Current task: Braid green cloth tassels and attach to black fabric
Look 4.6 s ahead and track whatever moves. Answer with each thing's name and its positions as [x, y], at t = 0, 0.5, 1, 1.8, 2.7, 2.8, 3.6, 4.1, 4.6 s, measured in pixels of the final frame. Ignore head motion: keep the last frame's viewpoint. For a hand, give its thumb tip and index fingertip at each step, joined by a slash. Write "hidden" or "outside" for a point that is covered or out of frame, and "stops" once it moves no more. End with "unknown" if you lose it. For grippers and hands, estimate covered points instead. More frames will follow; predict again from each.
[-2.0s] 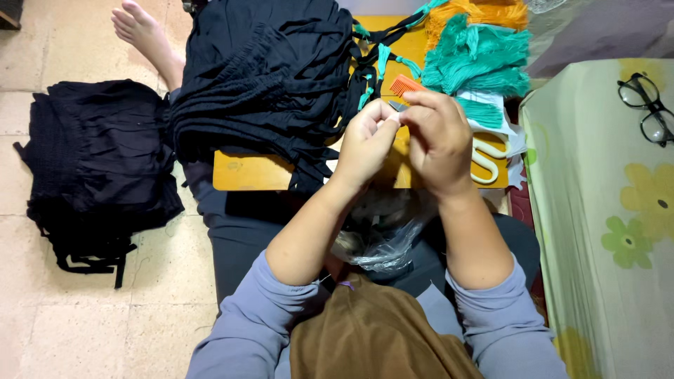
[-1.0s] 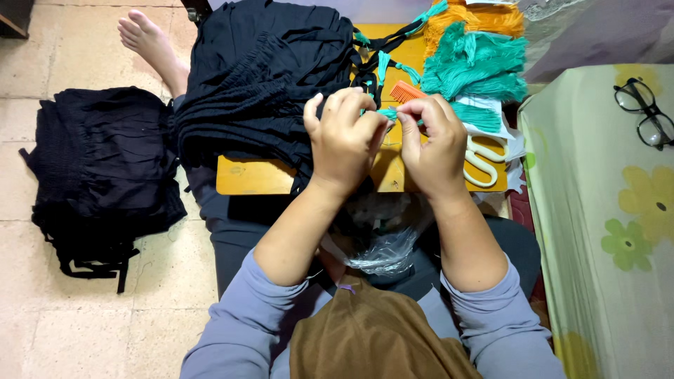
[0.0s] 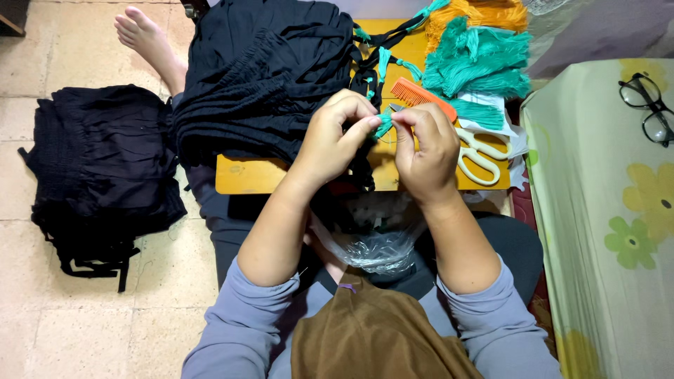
green tassel on black drawstring: [382, 124] [378, 129] [376, 128] [373, 128] [376, 139] [376, 141] [378, 142] [376, 147] [378, 141]
left hand: [378, 118]/[373, 125] [375, 110]/[367, 126] [369, 122]/[373, 118] [385, 121]/[387, 118] [380, 133]/[382, 134] [380, 132]/[382, 135] [377, 134]/[383, 137] [382, 141]/[382, 150] [374, 137]/[373, 144]
right hand: [395, 116]/[394, 115] [391, 120]/[389, 121] [387, 121]/[385, 122] [396, 122]/[395, 122] [381, 136]/[386, 135] [382, 137]/[389, 137] [385, 134]/[382, 135] [415, 124]/[406, 116] [398, 135]/[395, 136]

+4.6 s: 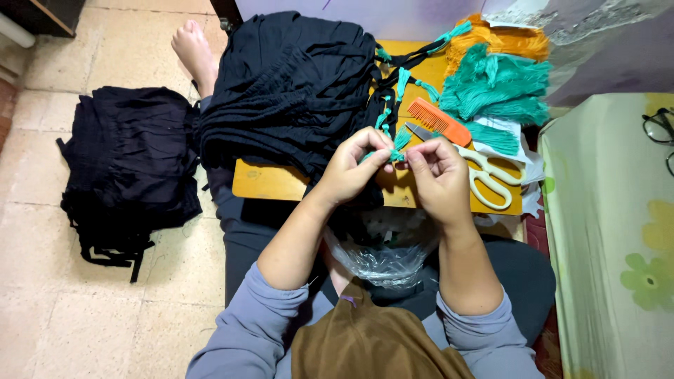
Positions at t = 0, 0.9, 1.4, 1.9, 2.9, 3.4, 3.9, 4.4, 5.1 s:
green tassel on black drawstring: [393, 156] [385, 158] [383, 164] [384, 162] [380, 171] [382, 165] [381, 172] [398, 146] [397, 146]
left hand: [389, 151]/[388, 158] [376, 138]/[375, 150] [383, 155]/[384, 154] [380, 162]/[381, 161] [378, 163]/[379, 167] [379, 163]/[376, 171] [366, 160]/[365, 171] [394, 159]/[399, 134] [392, 154]/[398, 141]
right hand: [413, 151]/[410, 152] [403, 154]/[401, 161] [391, 161]/[391, 161] [396, 159]/[402, 158] [385, 163]/[384, 164] [389, 167]/[388, 159] [395, 165]/[397, 171] [421, 128]/[420, 131] [391, 158]/[397, 133]

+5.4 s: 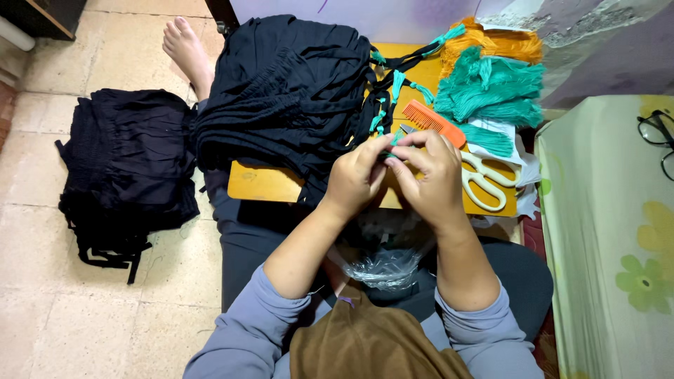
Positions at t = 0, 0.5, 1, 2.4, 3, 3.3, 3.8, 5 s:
green tassel on black drawstring: [393, 147] [414, 143] [417, 144] [424, 159] [414, 145] [413, 153] [411, 165] [400, 156]
left hand: [387, 157]/[394, 136] [389, 162]/[380, 162] [388, 152]/[390, 149] [383, 157]/[390, 139] [388, 154]/[386, 148] [402, 159]/[405, 157] [389, 165]/[393, 163] [390, 152]/[394, 144]
right hand: [387, 157]/[392, 151] [431, 137]/[431, 137] [435, 139]/[437, 128] [412, 151]/[410, 144] [405, 158]/[420, 126] [405, 159]/[392, 127] [422, 168]/[402, 160] [447, 141]/[462, 133]

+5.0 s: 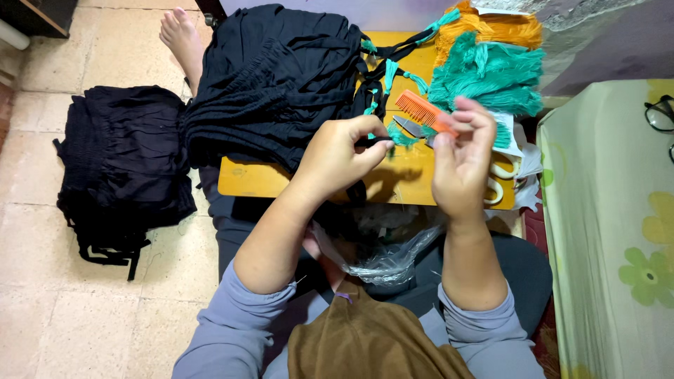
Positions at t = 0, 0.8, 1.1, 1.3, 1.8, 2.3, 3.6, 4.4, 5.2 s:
green tassel on black drawstring: [394, 148] [413, 144] [410, 147] [412, 149] [414, 155] [414, 143] [398, 152] [393, 152] hidden
left hand: [384, 145]/[387, 137] [363, 132]/[364, 111] [378, 149]/[394, 128] [379, 143]/[389, 143] [380, 134]/[386, 150] [392, 148]/[394, 142] [385, 162]/[389, 143] [383, 149]/[388, 148] [375, 131]/[398, 131]
right hand: [440, 132]/[456, 123] [413, 148]/[407, 158] [413, 148]/[407, 165] [415, 150]/[411, 165] [396, 148]/[398, 149] [435, 133]/[428, 136] [398, 155]/[399, 158] [391, 151]/[388, 148] [384, 150]/[381, 152]

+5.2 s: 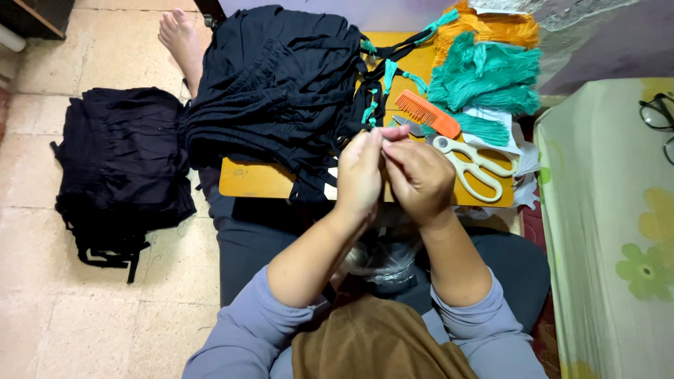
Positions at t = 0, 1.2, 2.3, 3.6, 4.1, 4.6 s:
green tassel on black drawstring: hidden [379, 149] [370, 152] [370, 166] [369, 149] [382, 148]
orange plastic comb: [428, 114] [410, 117] [369, 171] [370, 117] stops
left hand: [376, 129]/[398, 129] [371, 123]/[390, 116] [365, 124]/[377, 105] [382, 139]/[391, 132] [364, 131]/[388, 146] [374, 141]/[379, 159]
right hand: [385, 148]/[382, 149] [433, 125]/[426, 114] [412, 161]/[399, 162] [387, 129]/[363, 120] [380, 112]/[380, 118] [400, 116]/[390, 116]

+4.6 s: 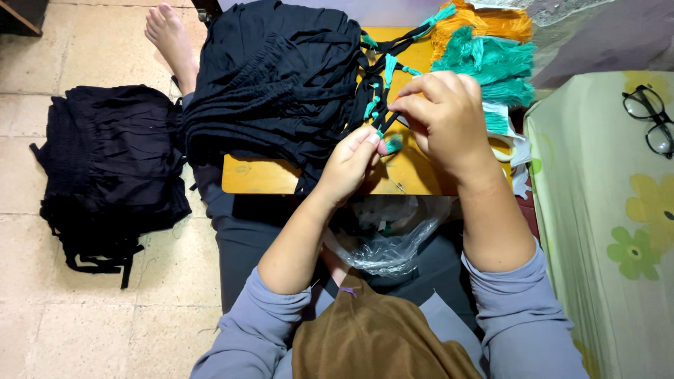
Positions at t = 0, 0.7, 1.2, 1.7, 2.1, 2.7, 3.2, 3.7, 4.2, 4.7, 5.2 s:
green tassel on black drawstring: [385, 142] [388, 141] [387, 140] [357, 114] [367, 128] [388, 129] [398, 141] [381, 140] [371, 132] [386, 150] [407, 147]
left hand: [376, 135]/[382, 153] [384, 138]/[387, 151] [385, 140]/[382, 147] [353, 115]/[361, 120] [374, 124]/[380, 132] [384, 131]/[391, 138] [391, 148]/[387, 148] [380, 135]/[385, 139] [372, 130]/[377, 136] [379, 140]/[380, 147] [392, 145]/[397, 145]
right hand: [403, 110]/[393, 110] [394, 139]/[393, 135] [391, 139]/[391, 135] [403, 143]/[407, 139] [390, 165]/[398, 164] [404, 121]/[400, 126] [396, 122]/[400, 106] [402, 103]/[405, 90] [381, 141]/[394, 131] [391, 135]/[392, 137] [397, 147]/[396, 142]

